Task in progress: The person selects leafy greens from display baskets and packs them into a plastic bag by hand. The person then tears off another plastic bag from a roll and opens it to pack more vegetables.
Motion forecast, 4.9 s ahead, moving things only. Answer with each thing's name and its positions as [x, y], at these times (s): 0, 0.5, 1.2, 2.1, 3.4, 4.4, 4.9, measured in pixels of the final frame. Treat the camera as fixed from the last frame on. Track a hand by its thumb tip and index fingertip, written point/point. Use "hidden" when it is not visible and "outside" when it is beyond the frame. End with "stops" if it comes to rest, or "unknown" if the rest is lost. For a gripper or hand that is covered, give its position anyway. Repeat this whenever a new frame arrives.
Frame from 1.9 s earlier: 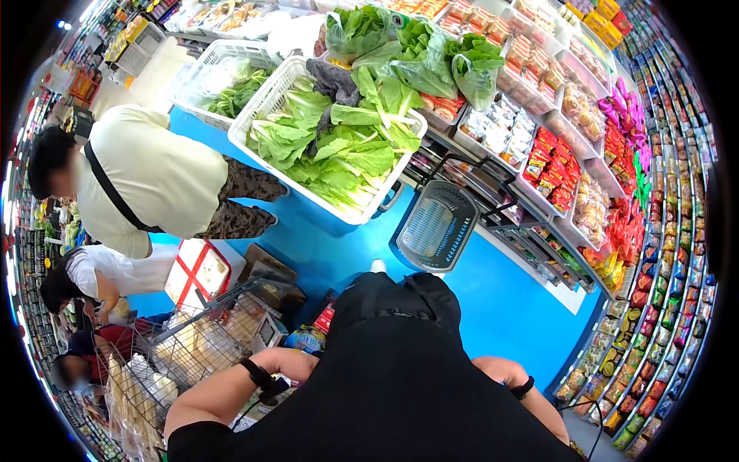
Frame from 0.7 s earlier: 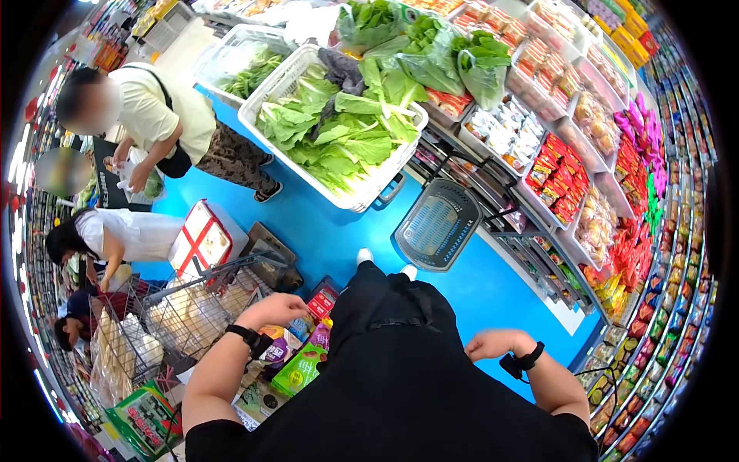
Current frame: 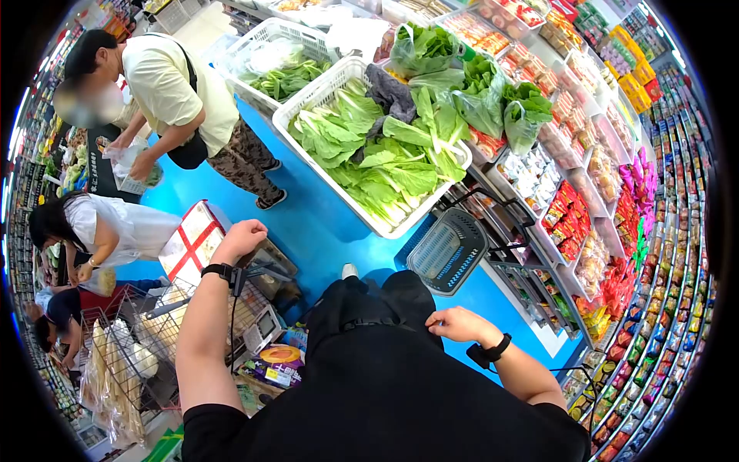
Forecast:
left hand: [264, 230]/[263, 228] [397, 235]/[397, 229] [358, 113]/[358, 115] [361, 38]/[357, 29] [360, 41]/[361, 36] [356, 33]/[351, 31] [351, 34]/[348, 36]
right hand: [433, 327]/[429, 323] [452, 272]/[448, 266] [449, 223]/[446, 220] [392, 152]/[395, 154] [382, 150]/[385, 154] stops

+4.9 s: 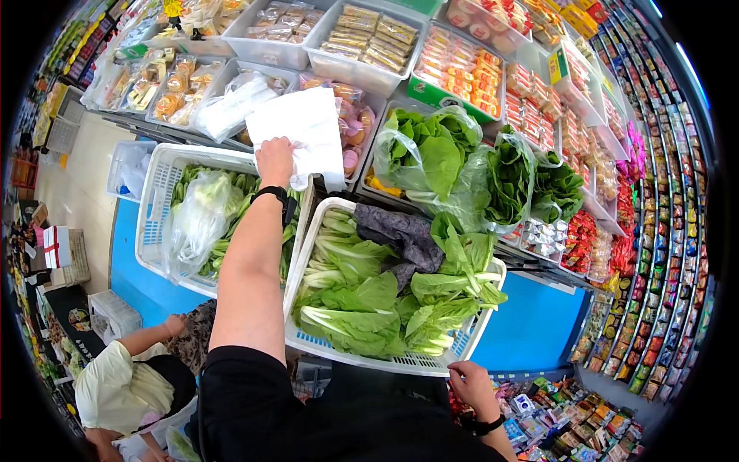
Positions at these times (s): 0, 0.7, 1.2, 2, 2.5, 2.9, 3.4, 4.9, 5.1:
left hand: [291, 144]/[286, 146] [307, 168]/[305, 169] [305, 159]/[303, 157] [307, 176]/[304, 173] [315, 133]/[308, 125] [309, 129]/[306, 128] [308, 127]/[306, 128] [288, 126]/[286, 124] [275, 111]/[274, 106]

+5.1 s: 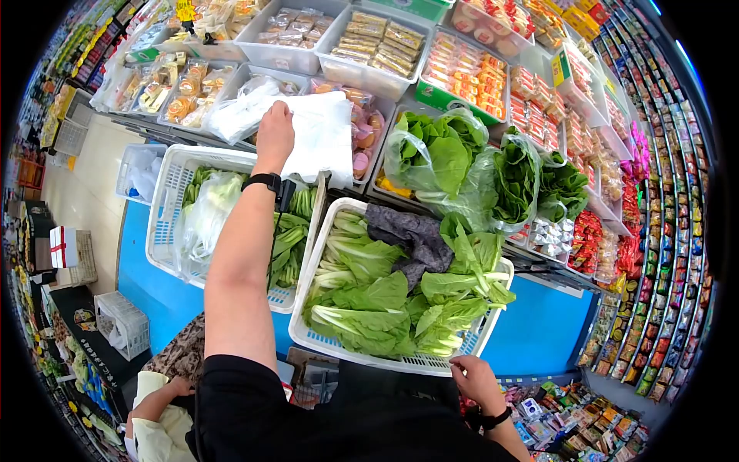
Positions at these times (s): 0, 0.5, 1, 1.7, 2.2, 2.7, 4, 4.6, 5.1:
translucent white plastic bag: [312, 134] [303, 110] [298, 134] [277, 220] [290, 284] [467, 359] [492, 402] [510, 421] [514, 400]
left hand: [289, 113]/[288, 108] [283, 75]/[279, 80] [270, 130]/[267, 127] [263, 236]/[261, 235] [264, 291]/[263, 293] [426, 355]/[413, 337] [445, 415]/[442, 414] [507, 409]/[508, 402] [469, 406]/[471, 400]
right hand: [454, 365]/[454, 360] [458, 353]/[458, 349] [362, 194]/[352, 180] [325, 155]/[311, 137] [354, 292]/[333, 281] [502, 356]/[479, 343] [529, 373]/[536, 377] [511, 414]/[519, 403] [544, 390]/[546, 386]

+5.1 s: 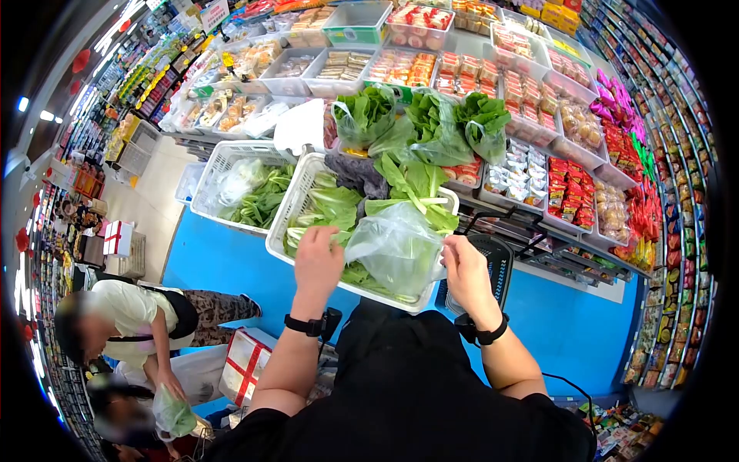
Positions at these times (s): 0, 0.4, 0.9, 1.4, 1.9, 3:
translucent white plastic bag: [395, 248] [398, 256] [416, 269] [401, 275] [394, 228] [241, 252]
left hand: [346, 248]/[344, 235] [355, 252]/[349, 234] [392, 273]/[395, 256] [367, 262]/[375, 263] [299, 270]/[314, 257] [178, 261]/[177, 252]
right hand: [444, 250]/[443, 244] [434, 273]/[435, 261] [420, 268]/[419, 242] [423, 269]/[436, 242] [495, 241]/[496, 240] [312, 226]/[315, 221]

